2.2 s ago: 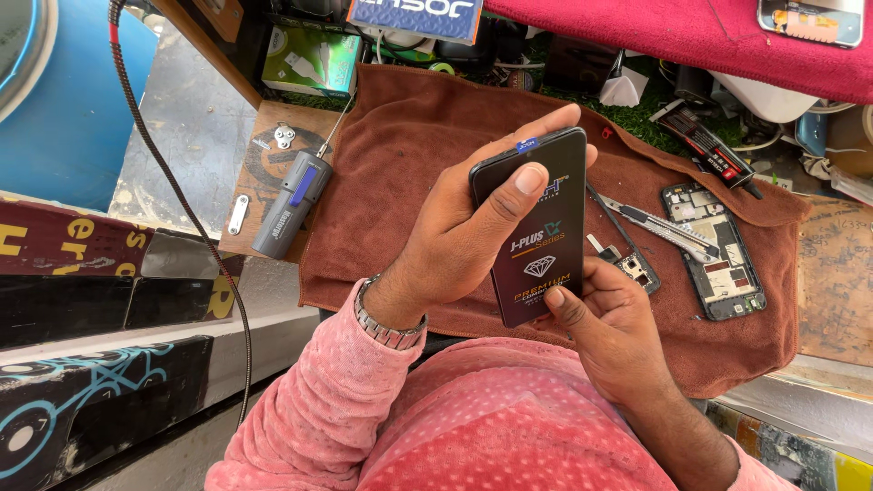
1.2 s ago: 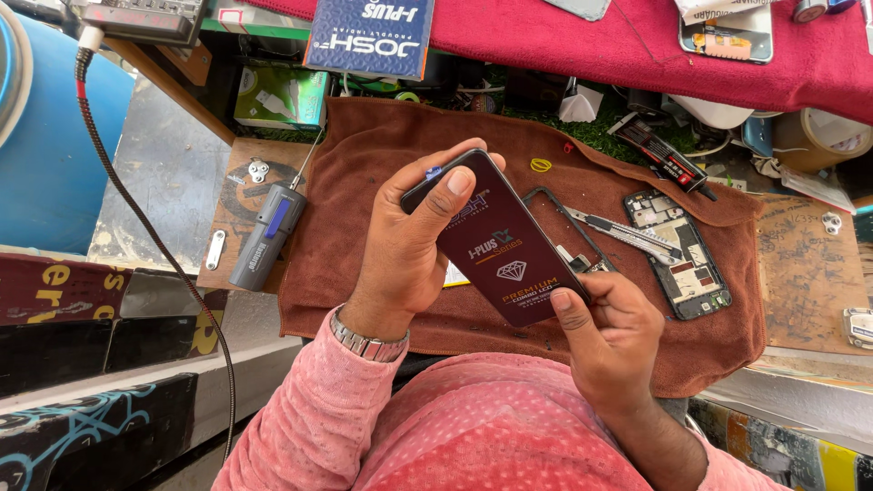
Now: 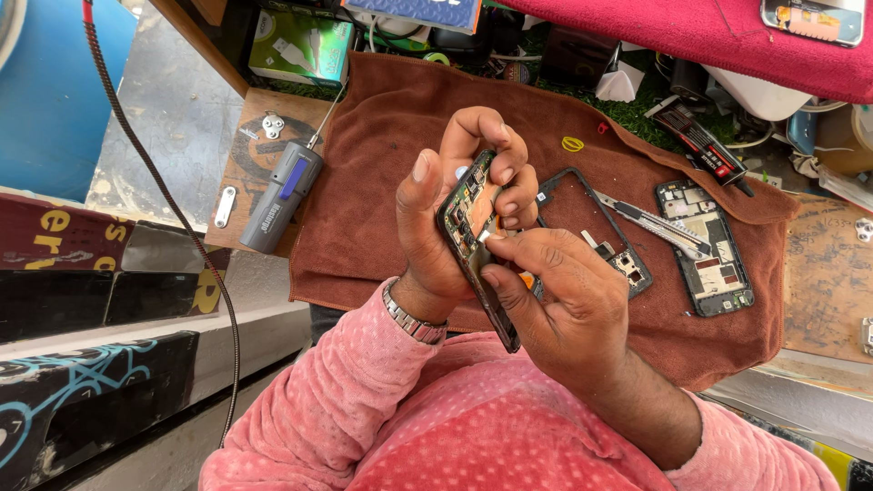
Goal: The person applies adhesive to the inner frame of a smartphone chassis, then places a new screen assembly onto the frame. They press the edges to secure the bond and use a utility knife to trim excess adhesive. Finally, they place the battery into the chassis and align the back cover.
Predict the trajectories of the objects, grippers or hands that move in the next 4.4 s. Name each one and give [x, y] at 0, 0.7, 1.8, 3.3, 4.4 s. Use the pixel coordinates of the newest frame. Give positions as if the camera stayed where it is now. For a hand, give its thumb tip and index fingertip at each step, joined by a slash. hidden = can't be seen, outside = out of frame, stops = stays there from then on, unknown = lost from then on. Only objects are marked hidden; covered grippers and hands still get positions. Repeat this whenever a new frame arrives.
smartphone chassis with new screen: [477, 245] [487, 244] [520, 265] [393, 127] [532, 185]
white phone battery with yellow edges: hidden hidden hidden [458, 216] [528, 208]
left hand: [415, 152]/[491, 147] [449, 155]/[506, 150] [470, 128]/[520, 118] [376, 108]/[389, 87] [531, 184]/[538, 135]
right hand: [492, 270]/[499, 237] [501, 262]/[504, 234] [540, 275]/[560, 208] [440, 249]/[485, 180] [540, 226]/[575, 177]

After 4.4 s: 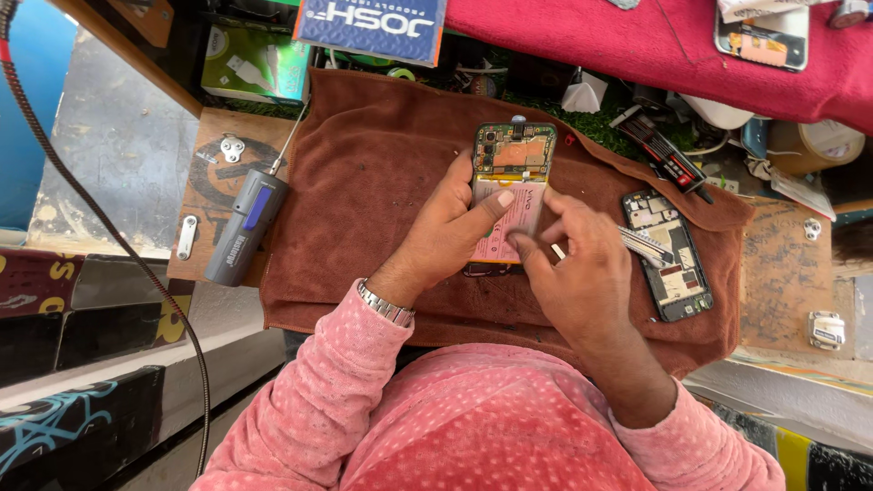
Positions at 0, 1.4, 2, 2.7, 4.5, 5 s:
smartphone chassis with new screen: [507, 198] [519, 225] [427, 244] [480, 256] [467, 246] [467, 246]
white phone battery with yellow edges: [505, 221] [508, 250] [411, 257] [464, 273] [456, 246] [456, 246]
black plastic inner frame: [580, 252] [580, 252] [586, 249] [689, 231] [672, 237] [672, 237]
left hand: [507, 197]/[511, 148] [538, 221]/[547, 187] [459, 230]/[448, 203] [513, 253]/[521, 212] unknown
right hand: [517, 238]/[549, 189] [557, 213]/[559, 191] [565, 301]/[611, 221] [640, 278]/[708, 222] [584, 275]/[631, 232] [578, 271]/[622, 231]

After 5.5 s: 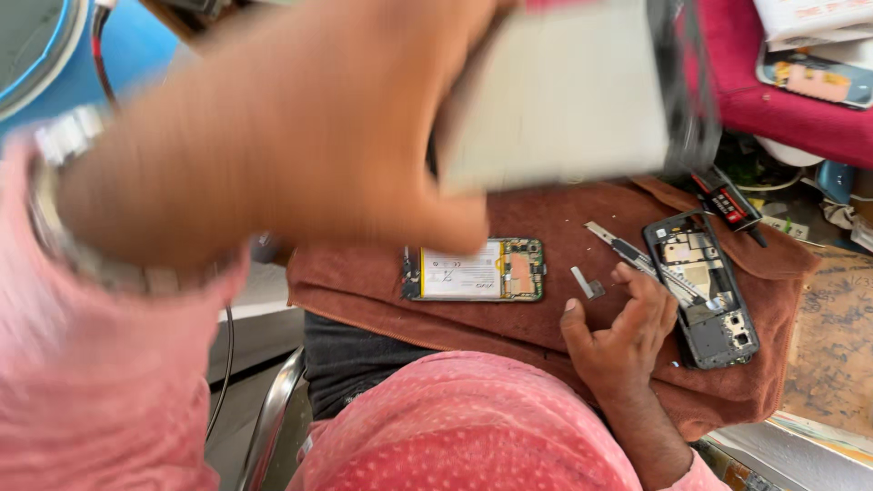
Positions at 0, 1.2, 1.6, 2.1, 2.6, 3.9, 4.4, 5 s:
phone frame with silver plate: [573, 95] [406, 182] [395, 175] [386, 165] [345, 144] [341, 168] [340, 159] [427, 209]
dark grey phone back cover: hidden [415, 183] [419, 189] [395, 186] stops
left hand: [463, 188]/[465, 45] [389, 231]/[371, 145] [384, 224]/[356, 143] [377, 213]/[334, 134] [354, 184]/[303, 124] [346, 199]/[309, 152] [341, 202]/[304, 150] [376, 278]/[342, 173]
right hand: [576, 302]/[621, 268] [463, 339]/[449, 325] [465, 331]/[459, 322] [471, 288]/[465, 281] [436, 183]/[444, 179] [474, 325]/[452, 311] [462, 311]/[446, 298] [499, 168]/[492, 146]

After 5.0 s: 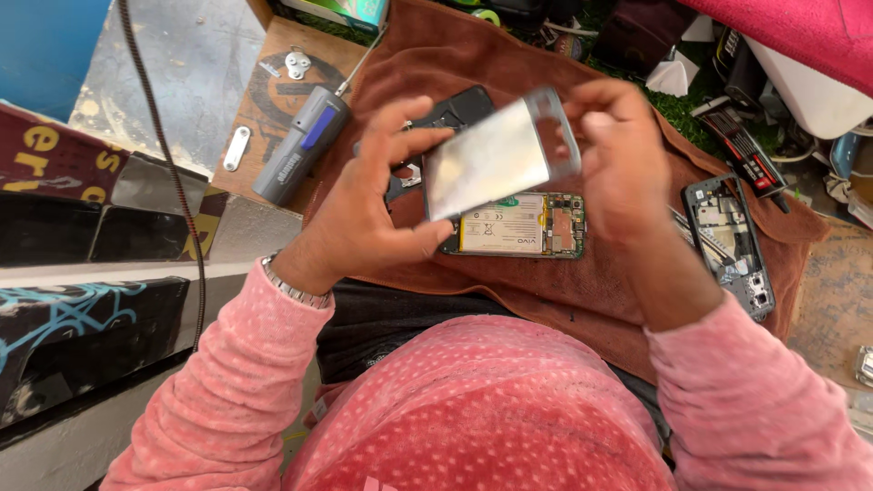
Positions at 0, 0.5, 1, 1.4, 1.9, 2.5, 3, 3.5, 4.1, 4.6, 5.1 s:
smartphone chassis with new screen: [511, 225] [511, 225] [564, 215] [564, 211] [559, 216] [553, 202] [527, 218] [520, 228] [585, 310] [579, 307] [576, 305]
white phone battery with yellow edges: [501, 226] [501, 226] [541, 224] [568, 234] hidden hidden hidden [522, 245] [581, 335] [577, 327] [574, 326]
phone frame with silver plate: [498, 157] [645, 250] [718, 271] [672, 242] [557, 222] [552, 206] [532, 222] [615, 180] [600, 162] stops
motherboard cover with black film: [406, 170] [406, 170] [406, 170] [406, 170] [406, 170] [406, 170] [406, 170] [406, 170] [415, 162] [420, 140] [439, 111]
left hand: [442, 231]/[417, 103] [571, 254]/[595, 143] [554, 266]/[567, 187] [499, 141]/[616, 148] [484, 155]/[606, 167] [542, 200]/[564, 158] [520, 187]/[542, 162] [461, 145]/[554, 157] [507, 184]/[647, 254] [516, 187]/[640, 252] [518, 188]/[632, 248]
right hand: [575, 117]/[566, 92] [657, 300]/[642, 232] [835, 321]/[731, 251] [717, 299]/[709, 229] [546, 292]/[600, 229] [578, 281]/[606, 219] [525, 303]/[570, 230] [583, 236]/[639, 199] [428, 155]/[516, 93] [419, 164]/[399, 110] [439, 106]/[442, 88]

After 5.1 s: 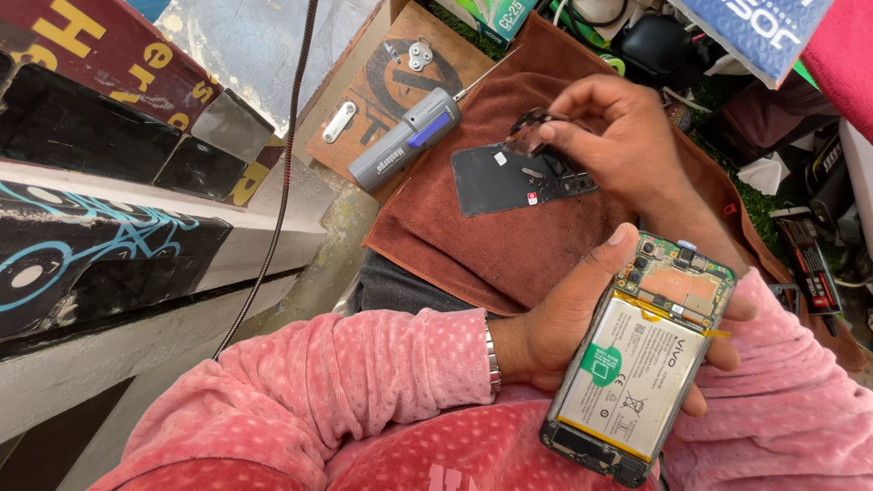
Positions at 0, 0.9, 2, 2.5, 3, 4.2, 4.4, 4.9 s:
smartphone chassis with new screen: [638, 357] [656, 291] [673, 293] [634, 259] [674, 261] [658, 224] [664, 232] [741, 283]
white phone battery with yellow edges: [632, 378] [651, 319] [668, 320] [630, 276] hidden hidden hidden hidden
phone frame with silver plate: [675, 222] [675, 222] [675, 222] [689, 246] [631, 258] [614, 218] [622, 220] [684, 269]
motherboard cover with black film: [535, 134] [682, 271] [642, 241] [605, 194] [643, 192] [618, 164] hidden hidden
left hand: [618, 231]/[725, 319] [623, 221]/[703, 248] [700, 245]/[700, 236] [613, 159]/[676, 181] [609, 156]/[728, 185] [626, 137]/[643, 138] [652, 144]/[653, 148] [714, 298]/[741, 266]
right hand: [548, 131]/[555, 115] [673, 306]/[752, 281] [772, 300]/[767, 278] [695, 294]/[758, 264] [616, 336]/[709, 277] [646, 324]/[687, 278] [676, 307]/[691, 273] [760, 317]/[789, 275]

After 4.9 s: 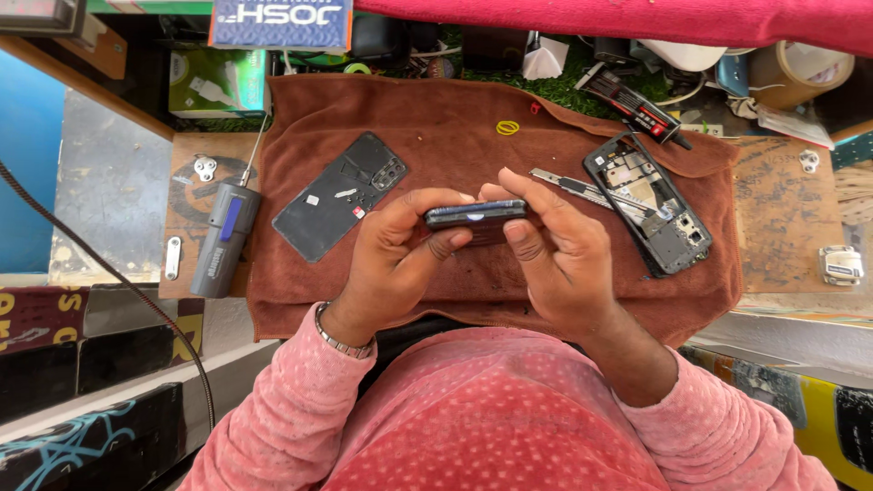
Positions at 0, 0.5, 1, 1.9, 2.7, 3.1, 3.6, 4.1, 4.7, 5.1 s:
smartphone chassis with new screen: [476, 214] [480, 234] [482, 214] [468, 238] [449, 218] [457, 219] [434, 239] [435, 248] [445, 213] [442, 228]
phone frame with silver plate: [476, 214] [477, 236] [478, 217] [468, 240] [460, 221] [469, 221] [437, 240] [437, 246] [459, 209] [443, 227]
left hand: [466, 239]/[467, 202] [477, 248]/[482, 219] [477, 226]/[473, 195] [449, 241]/[447, 213] [484, 257]/[419, 143] [482, 257]/[438, 154] [440, 239]/[412, 163] [435, 243]/[407, 164] [477, 256]/[405, 154] [463, 260]/[423, 177]
right hand: [506, 231]/[507, 184] [509, 239]/[511, 213] [503, 218]/[512, 188] [497, 247]/[495, 227] [485, 264]/[463, 217] [483, 261]/[496, 177] [474, 315]/[468, 212] [488, 320]/[475, 247] [501, 305]/[520, 203] [496, 305]/[514, 233]

